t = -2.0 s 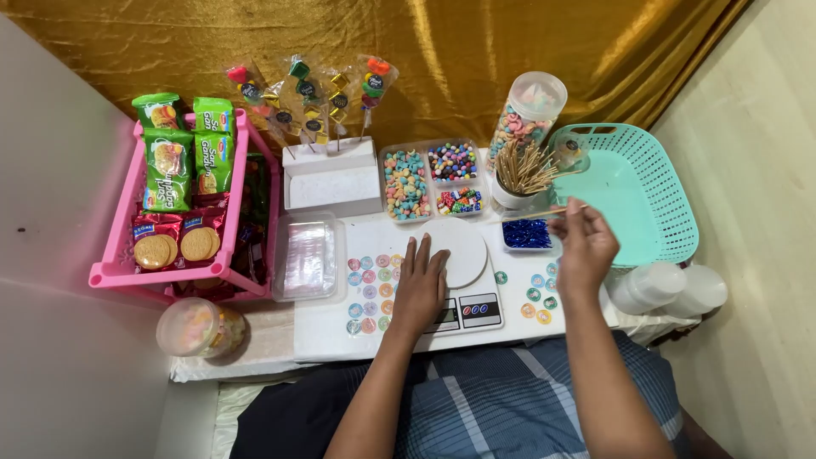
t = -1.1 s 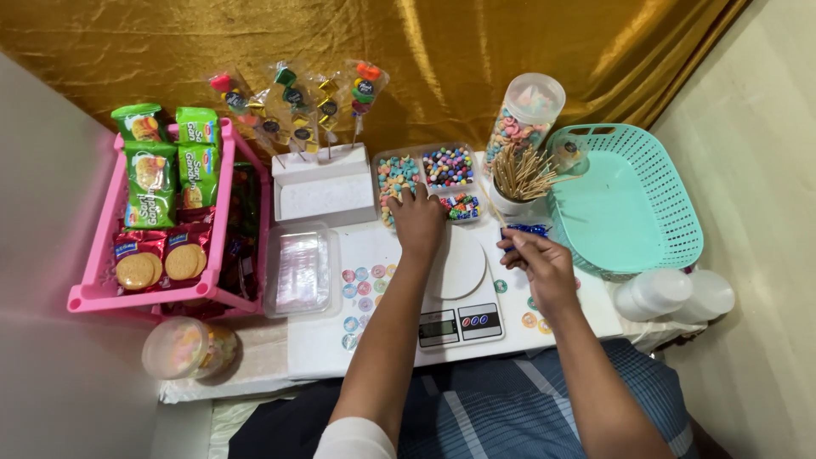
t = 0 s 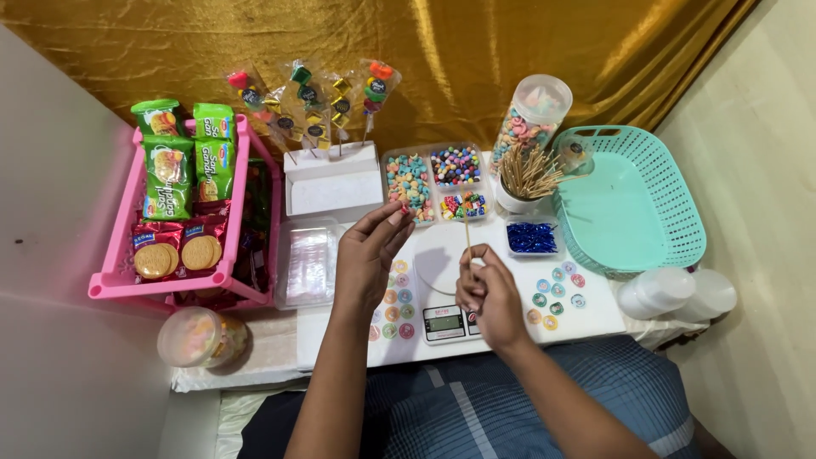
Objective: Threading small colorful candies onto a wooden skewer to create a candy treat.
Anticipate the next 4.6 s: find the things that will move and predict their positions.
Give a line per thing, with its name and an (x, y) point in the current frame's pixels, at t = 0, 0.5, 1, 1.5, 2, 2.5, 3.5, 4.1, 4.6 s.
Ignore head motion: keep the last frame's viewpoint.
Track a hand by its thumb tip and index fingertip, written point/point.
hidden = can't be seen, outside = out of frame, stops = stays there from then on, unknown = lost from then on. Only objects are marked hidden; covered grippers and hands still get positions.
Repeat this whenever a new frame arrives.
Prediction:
wooden skewer: (469, 251) (443, 256) (435, 259) (430, 258) (431, 257) (430, 262) (421, 264) stops
red dice-shaped candy: (407, 210) (409, 215) (404, 215) (406, 219) (412, 223) (411, 226) (380, 219) (382, 225) (388, 232)
left hand: (400, 215)/(400, 204) (406, 221)/(403, 206) (403, 221)/(401, 206) (406, 224)/(403, 208) (415, 229)/(409, 212) (413, 231)/(409, 214) (379, 223)/(380, 208) (388, 227)/(383, 217) (388, 227)/(388, 215)
right hand: (474, 267)/(461, 259) (457, 285)/(443, 289) (458, 290)/(440, 291) (455, 292)/(437, 293) (453, 291)/(436, 291) stops

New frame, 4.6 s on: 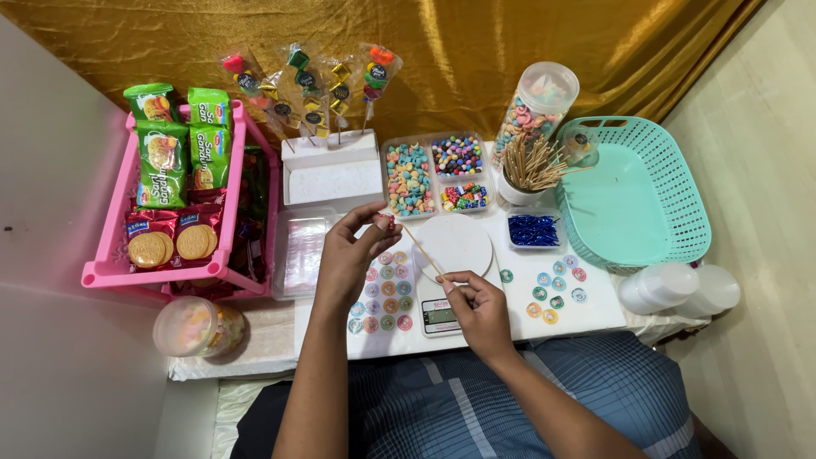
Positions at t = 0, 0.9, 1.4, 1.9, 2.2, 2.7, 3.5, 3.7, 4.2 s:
wooden skewer: (423, 252) (420, 258) (422, 259) (427, 261) (436, 262) (446, 256) (451, 255) (446, 253) (454, 242)
red dice-shaped candy: (388, 223) (396, 223) (400, 225) (414, 232) (430, 239) (447, 253) (452, 255) (447, 255) (458, 249)
left hand: (387, 219)/(387, 206) (395, 219)/(390, 214) (399, 221)/(394, 216) (416, 228)/(412, 223) (432, 237)/(427, 230) (449, 251)/(446, 244) (409, 224)/(413, 219) (429, 207)/(428, 201) (441, 193)/(445, 191)
right hand: (447, 287)/(437, 281) (442, 289)/(431, 285) (444, 290)/(431, 285) (444, 293)/(432, 287) (447, 289)/(436, 283) (453, 277)/(441, 277) (459, 276)/(447, 275) (453, 275)/(442, 275) (464, 269)/(450, 271)

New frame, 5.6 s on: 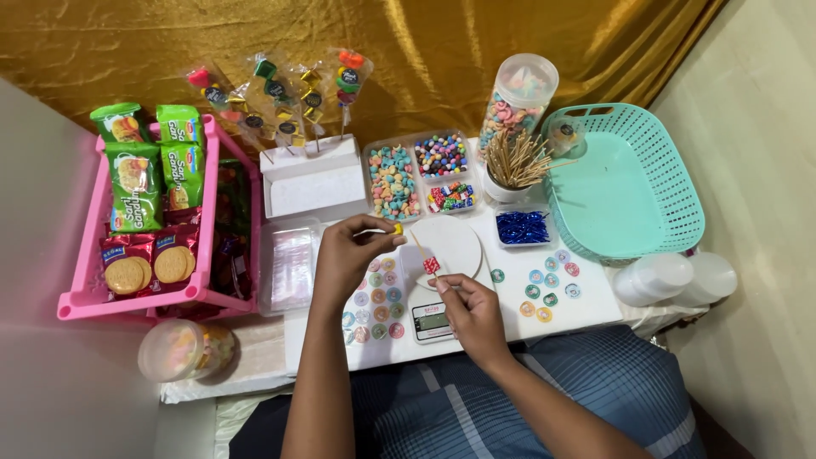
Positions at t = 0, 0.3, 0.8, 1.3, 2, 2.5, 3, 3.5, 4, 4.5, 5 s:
yellow dice-shaped candy: (398, 228) (389, 227) (393, 229) (399, 231) (416, 239) (427, 251) (428, 250) (432, 248) (435, 246) (436, 243) (422, 253)
left hand: (403, 242)/(393, 231) (384, 225)/(386, 223) (395, 235)/(390, 221) (400, 237)/(396, 224) (417, 246)/(412, 232) (422, 240)/(426, 242) (417, 215)/(417, 210) (454, 206)/(451, 201) (457, 211)/(458, 202) (456, 207)/(463, 196) (397, 213)/(391, 206)

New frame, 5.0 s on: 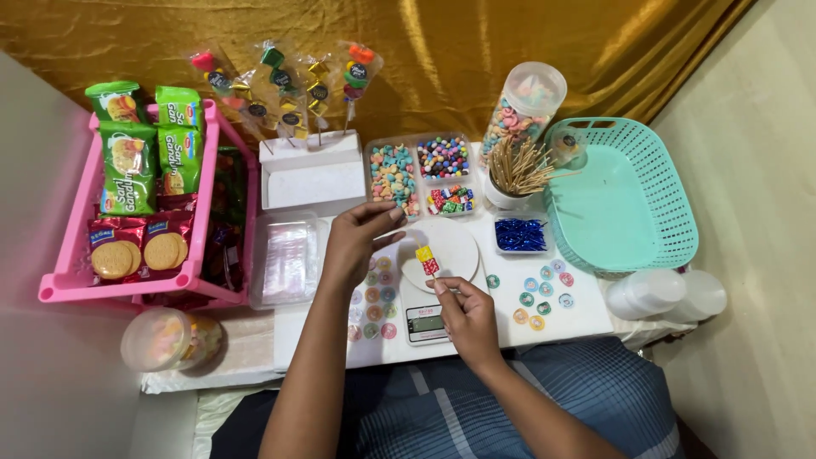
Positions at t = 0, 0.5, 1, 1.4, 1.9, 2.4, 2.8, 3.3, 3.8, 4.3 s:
wooden skewer: (427, 260) (426, 260) (429, 262) (432, 261) (439, 260) (443, 258) (441, 255) (443, 254) (443, 257) (447, 252)
red dice-shaped candy: (430, 266) (429, 266) (431, 267) (433, 265) (440, 262) (443, 258) (441, 254) (442, 253) (444, 258) (449, 252)
yellow dice-shaped candy: (425, 254) (424, 255) (426, 255) (428, 252) (435, 249) (438, 247) (436, 243) (439, 241) (440, 245) (444, 239)
blue dice-shaped candy: (398, 213) (410, 223) (415, 227) (424, 238) (430, 238) (434, 234) (433, 231) (434, 228) (437, 233) (442, 226)
left hand: (403, 212)/(396, 205) (409, 221)/(404, 211) (415, 225)/(412, 217) (427, 236)/(424, 226) (434, 255)/(424, 212) (449, 269)/(436, 217) (447, 265)/(435, 217) (450, 266)/(436, 214) (431, 207)/(433, 199) (446, 201)/(452, 201)
right hand: (439, 287)/(427, 286) (437, 287)/(425, 286) (438, 288)/(426, 286) (440, 285)/(428, 282) (445, 282)/(433, 280) (450, 280)/(438, 281) (450, 281)/(437, 280) (450, 280)/(438, 279) (449, 287)/(437, 287) (454, 279)/(441, 280)

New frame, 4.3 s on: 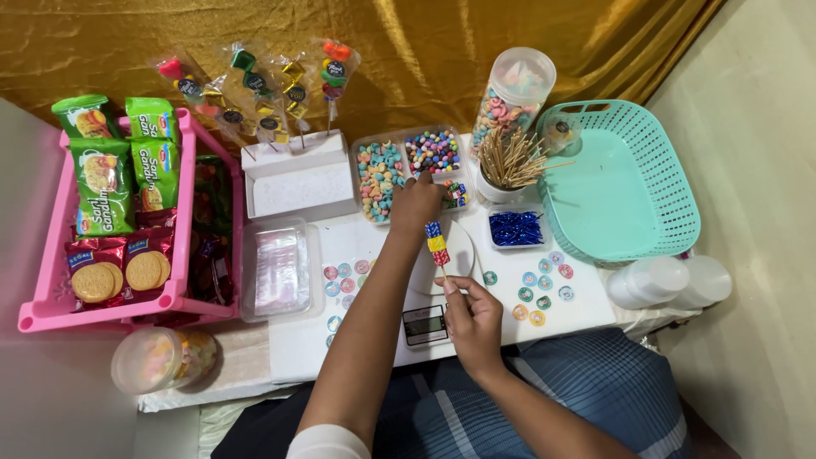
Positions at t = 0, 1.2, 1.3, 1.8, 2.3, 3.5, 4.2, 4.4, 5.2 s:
wooden skewer: (440, 256) (441, 255) (442, 254) (436, 257) (415, 277) (433, 264) (448, 256) (440, 258) (436, 256)
red dice-shaped candy: (441, 256) (443, 255) (442, 254) (436, 257) (415, 278) (433, 266) (447, 252) (439, 257) (436, 256)
yellow dice-shaped candy: (436, 244) (439, 242) (438, 242) (431, 244) (409, 266) (428, 253) (443, 241) (435, 245) (432, 243)
blue dice-shaped candy: (432, 229) (435, 229) (434, 229) (427, 232) (404, 253) (424, 238) (440, 229) (431, 233) (428, 231)
left hand: (437, 199)/(445, 199) (446, 202)/(447, 198) (445, 202)/(445, 197) (400, 200)/(402, 182) (382, 196)/(384, 178) (400, 193)/(402, 181) (446, 264)/(443, 264) (438, 273)/(437, 269) (280, 294)/(294, 282)
right hand: (448, 285)/(435, 286) (449, 284)/(435, 284) (450, 284)/(435, 282) (443, 285)/(429, 285) (425, 306)/(412, 304) (440, 294)/(427, 294) (456, 281)/(440, 279) (449, 285)/(435, 284) (444, 283)/(432, 281)

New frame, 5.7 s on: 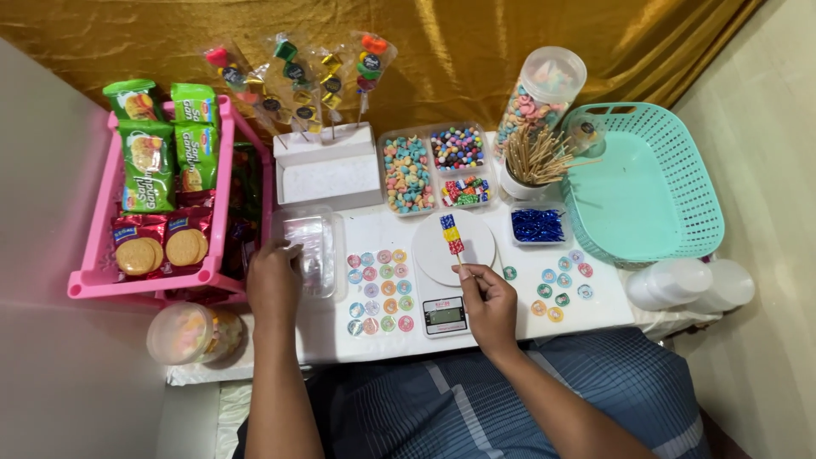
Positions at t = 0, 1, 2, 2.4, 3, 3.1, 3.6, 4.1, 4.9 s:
wooden skewer: (455, 246) (441, 253) (443, 248) (444, 194) (445, 220) (447, 218) (442, 227) (436, 233) (415, 259)
red dice-shaped candy: (455, 246) (441, 253) (443, 246) (444, 192) (444, 218) (447, 218) (442, 226) (436, 233) (415, 257)
yellow dice-shaped candy: (451, 235) (436, 242) (436, 234) (439, 179) (437, 206) (439, 206) (433, 215) (428, 221) (405, 248)
blue dice-shaped candy: (447, 222) (429, 230) (431, 223) (434, 167) (429, 196) (433, 194) (427, 203) (422, 210) (394, 239)
small clear plastic bag: (301, 251) (295, 231) (338, 228) (345, 221) (372, 213) (375, 207) (369, 212) (360, 192) (356, 213)
left hand: (299, 257)/(301, 249) (310, 242)/(285, 242) (330, 247)/(319, 223) (370, 241)/(351, 208) (394, 222)/(384, 196) (402, 224)/(393, 194) (368, 210)/(377, 193) (383, 218)/(366, 196) (366, 214)/(356, 202)
right hand: (465, 272)/(452, 270) (455, 276)/(445, 272) (457, 271)/(446, 266) (457, 220)/(445, 214) (459, 242)/(448, 239) (462, 241)/(450, 238) (456, 249)/(445, 246) (452, 255)/(440, 252) (436, 276)/(426, 275)

